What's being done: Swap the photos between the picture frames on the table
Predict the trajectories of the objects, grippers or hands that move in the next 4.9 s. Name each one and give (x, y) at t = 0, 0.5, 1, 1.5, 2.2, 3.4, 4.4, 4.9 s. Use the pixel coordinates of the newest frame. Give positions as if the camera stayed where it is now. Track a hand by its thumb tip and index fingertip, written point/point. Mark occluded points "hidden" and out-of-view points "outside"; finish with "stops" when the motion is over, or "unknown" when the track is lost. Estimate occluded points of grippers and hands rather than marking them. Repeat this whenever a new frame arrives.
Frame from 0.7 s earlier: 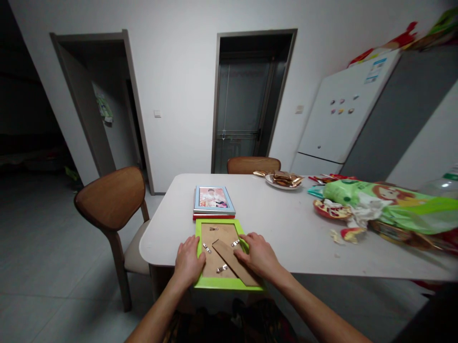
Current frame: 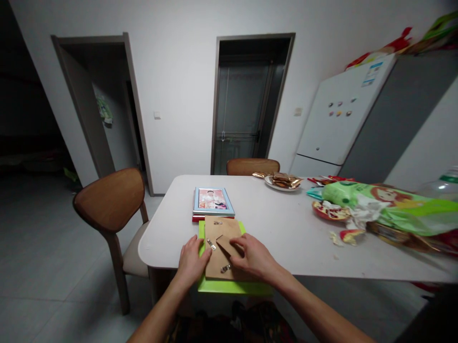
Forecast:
green picture frame: (229, 259) (230, 255) (234, 253) (236, 250) (238, 255) (241, 268) (237, 254) (238, 254)
brown backing board with stand: (225, 249) (178, 246) stops
photo of woman in pale dress on blue background: hidden (228, 254) (234, 251) (221, 228) (201, 251) (223, 239) (237, 251) (235, 252)
left hand: (209, 249)/(206, 241) (167, 241)/(168, 245) (180, 247)/(178, 234) (219, 253)/(225, 235) (182, 264)/(180, 250) (212, 248)/(208, 236) (228, 297)/(226, 268) (218, 296)/(222, 264)
right hand: (233, 256)/(228, 247) (245, 247)/(245, 236) (254, 244)/(251, 227) (247, 238)/(252, 221) (256, 245)/(255, 239) (237, 237)/(232, 233) (246, 237)/(246, 234) (244, 240)/(245, 233)

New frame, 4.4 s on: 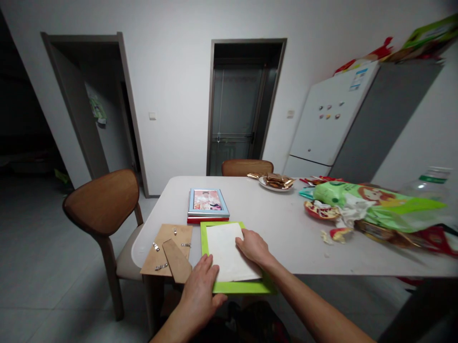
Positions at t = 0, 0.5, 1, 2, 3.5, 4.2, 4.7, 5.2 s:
brown backing board with stand: (169, 250) (169, 250) (168, 248) (233, 255) (227, 254) (221, 254) (225, 256) (232, 257)
left hand: (222, 299)/(220, 270) (212, 298)/(216, 265) (153, 273)/(158, 255) (229, 292)/(226, 269) (228, 300)/(221, 278) (227, 300)/(220, 277) (224, 300)/(221, 276) (224, 298)/(219, 280)
right hand: (239, 237)/(240, 235) (238, 240)/(239, 234) (167, 280)/(173, 256) (251, 279)/(240, 261) (223, 235)/(219, 239) (218, 225)/(218, 226) (213, 251)/(209, 251) (217, 257)/(211, 257)

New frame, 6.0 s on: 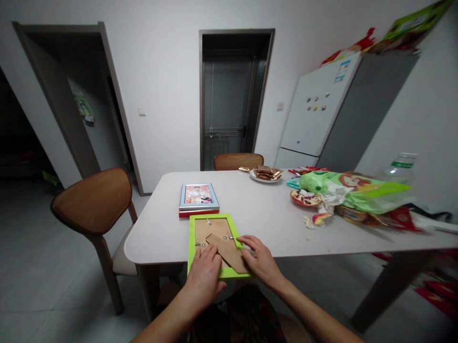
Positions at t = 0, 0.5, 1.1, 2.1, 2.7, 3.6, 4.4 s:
green picture frame: (216, 245) (237, 220) (261, 220) (256, 224) stops
light blue picture frame: (198, 195) (198, 195) (198, 195) (198, 199) (212, 232) (207, 248) (206, 248)
brown backing board with stand: hidden hidden hidden hidden (212, 230) (206, 246) (205, 244)
left hand: (222, 285)/(222, 264) (238, 249)/(235, 242) (249, 240)/(243, 225) (193, 215)/(195, 217) (217, 257)/(222, 234) (199, 287)/(199, 266) (199, 286)/(198, 263)
right hand: (243, 249)/(234, 241) (239, 241)/(230, 239) (277, 219)/(276, 213) (200, 216)/(200, 212) (229, 215)/(221, 212) (227, 244)/(224, 241) (190, 248)/(187, 248)

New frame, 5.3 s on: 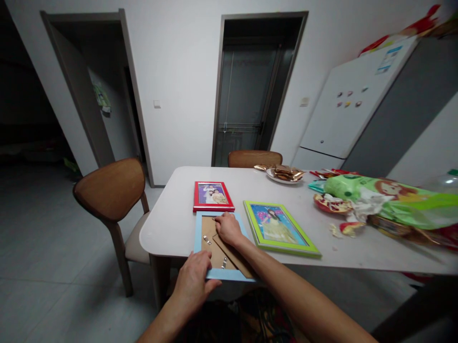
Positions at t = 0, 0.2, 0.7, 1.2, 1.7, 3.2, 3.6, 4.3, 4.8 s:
brown backing board with stand: (222, 243) (222, 244) (223, 241) (224, 238) (184, 233) (164, 236) stops
pink portrait photo with beige printed back: hidden hidden hidden hidden (226, 242) (193, 229) (189, 238) (190, 238) (209, 226)
left hand: (216, 283)/(214, 260) (216, 282)/(215, 258) (216, 281)/(215, 257) (215, 268)/(212, 249) (173, 236)/(169, 224) (184, 239)/(180, 224) (173, 253)/(170, 243) (196, 266)/(196, 241) (197, 232)/(197, 221)
right hand: (217, 221)/(215, 221) (217, 222)/(215, 219) (223, 263)/(220, 259) (229, 244)/(223, 231) (242, 237)/(238, 229) (246, 234)/(246, 222) (244, 239)/(244, 237) (209, 237)/(207, 220) (222, 225)/(219, 218)

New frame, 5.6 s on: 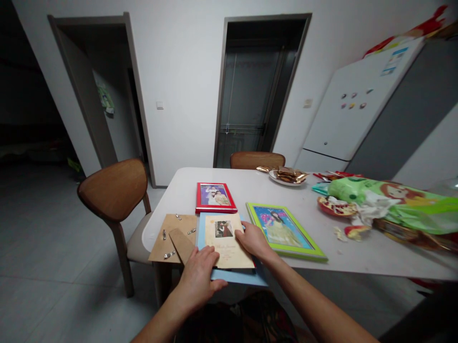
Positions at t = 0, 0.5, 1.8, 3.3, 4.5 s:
brown backing board with stand: (175, 238) (175, 238) (196, 238) (229, 244) (229, 244)
left hand: (225, 285)/(222, 258) (227, 288)/(224, 266) (185, 262)/(186, 242) (223, 287)/(217, 269) (221, 285)/(217, 271)
right hand: (239, 230)/(237, 226) (239, 237)/(243, 234) (209, 263)/(202, 245) (241, 240)/(241, 242) (235, 284)/(225, 268)

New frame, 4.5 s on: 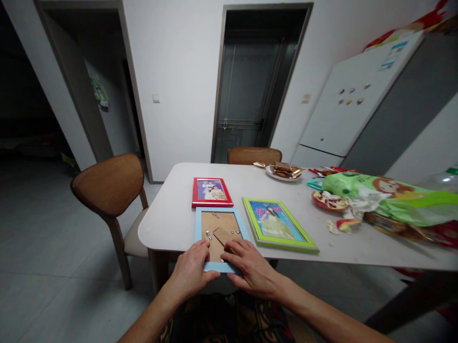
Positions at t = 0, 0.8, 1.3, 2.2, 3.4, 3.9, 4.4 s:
light blue picture frame: (224, 239) (222, 238) (222, 238) (221, 240) (221, 242) (222, 242) (245, 219)
brown backing board with stand: (223, 237) (221, 236) (221, 236) (220, 238) (220, 240) (222, 240) (241, 214)
left hand: (215, 276)/(212, 263) (214, 277)/(208, 263) (214, 279)/(207, 264) (214, 280)/(209, 263) (223, 282)/(222, 264) (221, 282)/(220, 266) (243, 245)/(237, 241)
right hand: (229, 275)/(219, 260) (208, 240)/(205, 241) (207, 241)/(203, 244) (214, 215)/(214, 217) (213, 214)/(215, 215) (226, 206)/(225, 211) (233, 230)/(218, 231)

